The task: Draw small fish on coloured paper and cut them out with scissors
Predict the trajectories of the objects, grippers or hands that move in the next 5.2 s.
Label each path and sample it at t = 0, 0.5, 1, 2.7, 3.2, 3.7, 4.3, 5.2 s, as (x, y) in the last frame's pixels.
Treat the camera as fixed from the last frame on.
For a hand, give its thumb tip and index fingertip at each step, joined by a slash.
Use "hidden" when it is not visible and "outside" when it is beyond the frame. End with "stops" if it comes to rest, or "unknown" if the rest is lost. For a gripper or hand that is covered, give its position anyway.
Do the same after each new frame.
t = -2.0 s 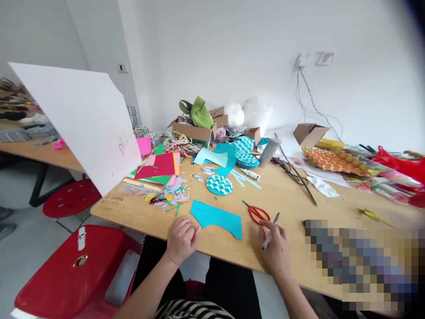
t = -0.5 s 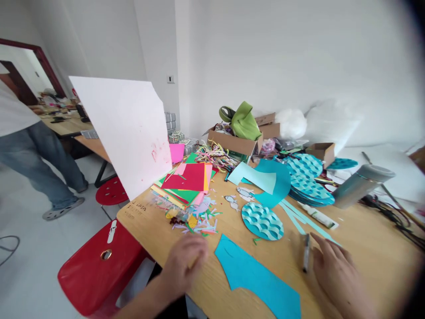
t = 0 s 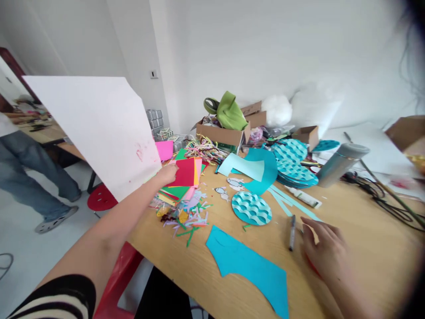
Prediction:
red paper sheet: (183, 173) (183, 173) (183, 171) hidden (178, 163) (188, 168) (227, 213) (242, 276)
yellow paper sheet: (196, 172) (196, 172) (196, 172) (176, 157) (170, 150) (192, 158) (252, 246) outside
left hand: (183, 175)/(182, 170) (184, 177)/(183, 172) (191, 184)/(189, 177) (172, 157)/(168, 156) (160, 150)/(158, 158) (174, 163)/(176, 162) (200, 246)/(213, 235) (204, 266)/(205, 237)

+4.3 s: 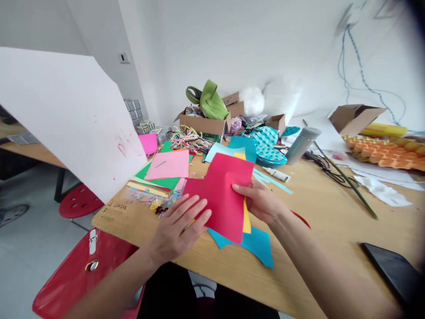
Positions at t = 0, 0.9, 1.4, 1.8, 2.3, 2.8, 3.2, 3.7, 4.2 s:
red paper sheet: (219, 195) (236, 248) (235, 248) (232, 248) (230, 245) (215, 213) (215, 215) (185, 187) (169, 176)
yellow paper sheet: (246, 215) (272, 277) (273, 282) (268, 276) (270, 266) (288, 256) (294, 277) (338, 271) (248, 243)
left hand: (201, 226)/(212, 213) (203, 245)/(202, 219) (221, 283)/(223, 245) (225, 303)/(222, 244) (219, 274)/(222, 246) (198, 236)/(201, 240) (197, 237)/(199, 231) (171, 206)/(171, 206) (168, 196)/(171, 195)
right hand: (230, 186)/(226, 181) (259, 232)/(250, 228) (259, 235)/(252, 226) (262, 235)/(253, 226) (272, 240)/(266, 228) (314, 243)/(306, 229) (315, 265)/(314, 250) (368, 278)/(368, 263) (267, 240)/(268, 226)

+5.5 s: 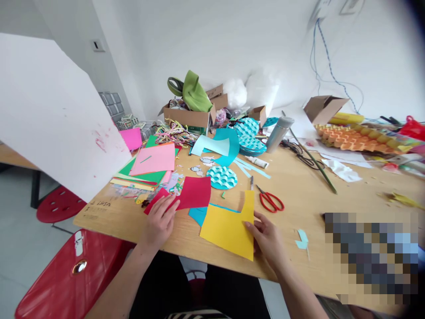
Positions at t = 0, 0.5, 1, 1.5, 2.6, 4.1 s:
red paper sheet: (186, 194) (184, 193) (185, 194) (187, 201) (187, 200) (173, 176)
yellow paper sheet: (230, 229) (272, 210) (229, 227) (235, 231) (228, 234) (227, 232)
left hand: (171, 211)/(182, 200) (171, 210)/(179, 199) (173, 212)/(181, 203) (174, 216)/(183, 209) (170, 213)/(182, 206) (163, 178)/(176, 172)
right hand: (243, 221)/(246, 212) (287, 213)/(291, 206) (246, 219)/(249, 211) (249, 219)/(252, 211) (243, 221)/(248, 209) (241, 220)/(243, 212)

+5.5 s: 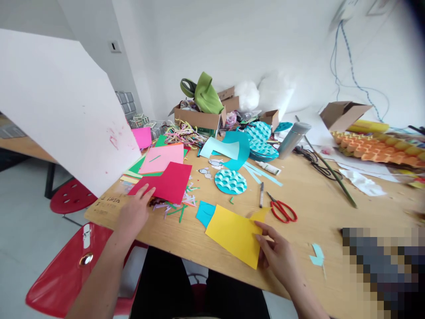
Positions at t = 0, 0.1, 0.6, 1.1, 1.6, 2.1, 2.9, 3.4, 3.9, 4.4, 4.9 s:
small white paper fish: (204, 171) (204, 171) (204, 171) (204, 171) (204, 171) (203, 169) (220, 213) stops
left hand: (140, 206)/(153, 189) (139, 208)/(151, 191) (186, 232)/(201, 221) (217, 243)/(221, 242) (221, 243)/(221, 244) (222, 252)/(224, 243) (231, 244)/(229, 225) (231, 243)/(228, 224) stops
right hand: (255, 233)/(252, 224) (255, 232)/(251, 223) (251, 227)/(249, 219) (253, 222)/(253, 217) (207, 169)/(208, 171) (203, 165)/(205, 163) (227, 213)/(227, 215) (234, 205)/(232, 209) (233, 215)/(229, 216) (233, 216)/(228, 219) (234, 211)/(230, 215)

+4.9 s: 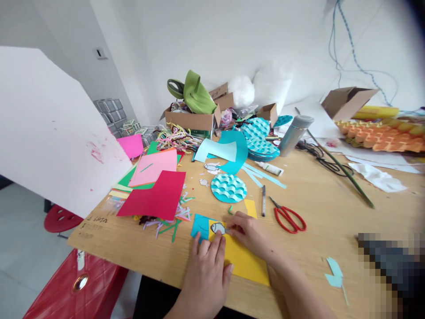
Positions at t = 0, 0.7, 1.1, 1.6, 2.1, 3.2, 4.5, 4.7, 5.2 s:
grey marker pen: (264, 200) (264, 200) (264, 200) (268, 195) (250, 197) (227, 213) (222, 214) (222, 213) (225, 210)
left hand: (229, 262)/(226, 239) (233, 253)/(230, 235) (232, 252)/(230, 235) (236, 255)/(228, 234) stops
right hand: (233, 225)/(229, 229) (258, 199)/(256, 200) (274, 188)/(276, 194) (267, 191)/(262, 188) (240, 197)/(238, 198) (218, 209)/(221, 216) (215, 208)/(219, 218) (216, 207)/(220, 216) (219, 206)/(222, 215)

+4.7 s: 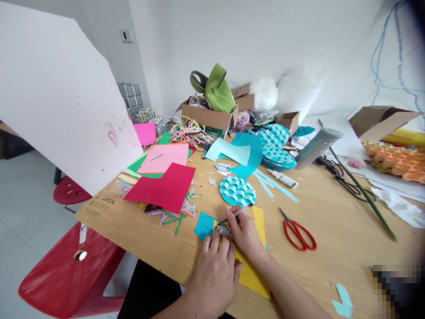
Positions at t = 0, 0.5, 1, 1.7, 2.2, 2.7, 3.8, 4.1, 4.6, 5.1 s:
grey marker pen: (232, 216) (238, 214) (240, 216) (246, 216) (250, 216) (257, 216) (264, 219) (268, 222) (273, 221) (278, 221)
right hand: (226, 209)/(227, 219) (228, 208)/(230, 218) (224, 213)/(228, 223) (228, 212)/(230, 220) (230, 211)/(231, 220) (232, 213)/(233, 222) (233, 216)/(236, 225) (233, 218)/(237, 227) (233, 218)/(239, 227) (236, 216)/(242, 226)

